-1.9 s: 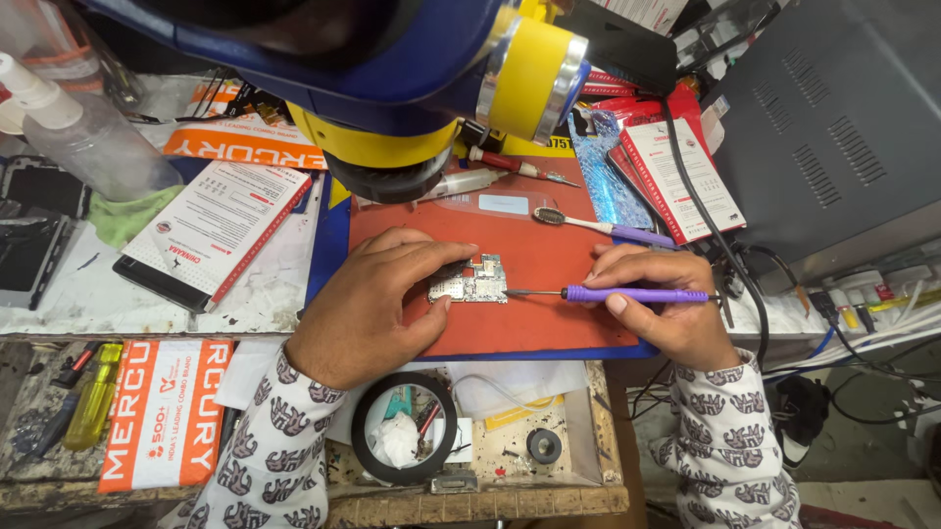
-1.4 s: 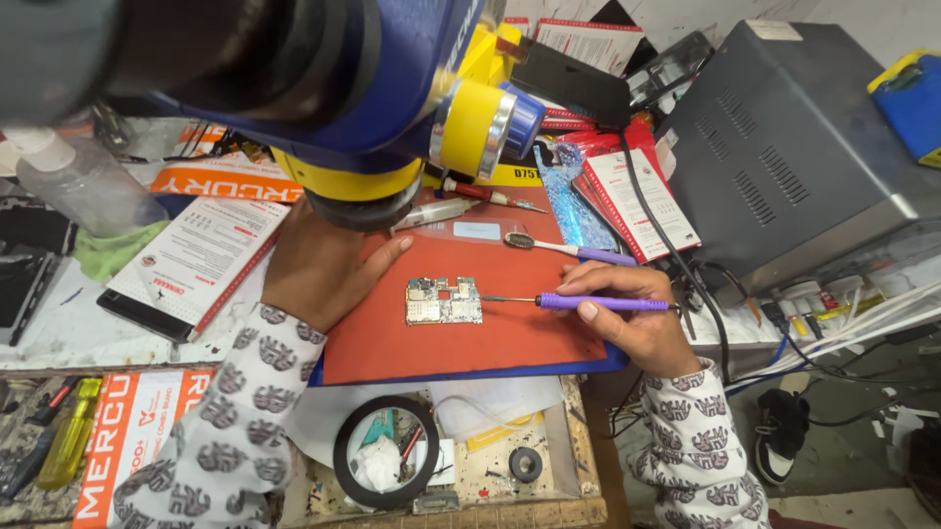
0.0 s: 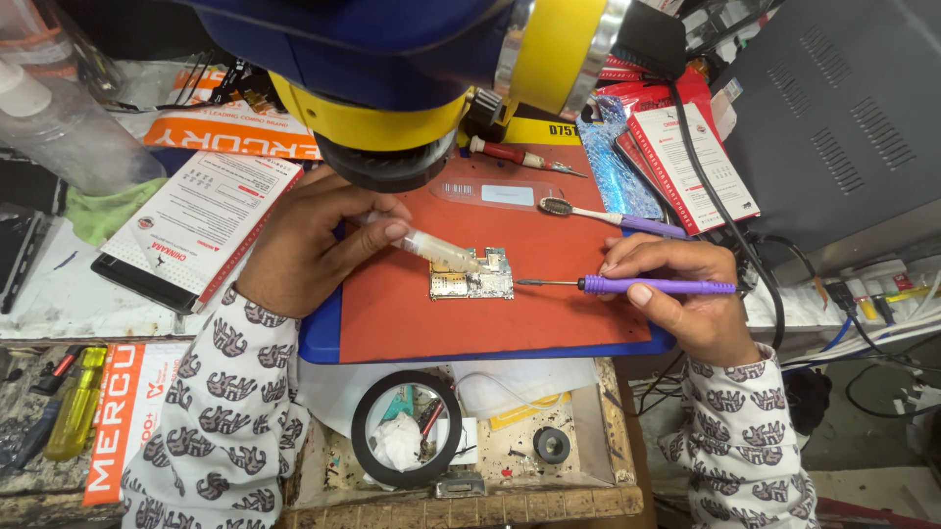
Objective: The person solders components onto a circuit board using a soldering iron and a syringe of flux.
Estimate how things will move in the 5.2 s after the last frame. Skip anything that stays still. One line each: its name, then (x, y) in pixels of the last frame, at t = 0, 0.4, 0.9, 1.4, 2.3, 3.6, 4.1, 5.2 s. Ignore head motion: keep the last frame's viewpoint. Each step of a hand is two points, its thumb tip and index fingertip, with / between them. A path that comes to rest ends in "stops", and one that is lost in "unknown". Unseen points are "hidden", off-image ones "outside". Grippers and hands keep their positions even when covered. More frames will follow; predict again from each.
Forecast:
flux syringe: (426, 245) (432, 252) (435, 251) (433, 254) (432, 255) (401, 208) stops
left hand: (400, 231)/(399, 221) (408, 237)/(402, 225) (408, 240)/(402, 227) (410, 245)/(404, 230) (410, 243)/(401, 230) (378, 196)/(365, 187) (376, 197)/(365, 177) (382, 199)/(371, 173)

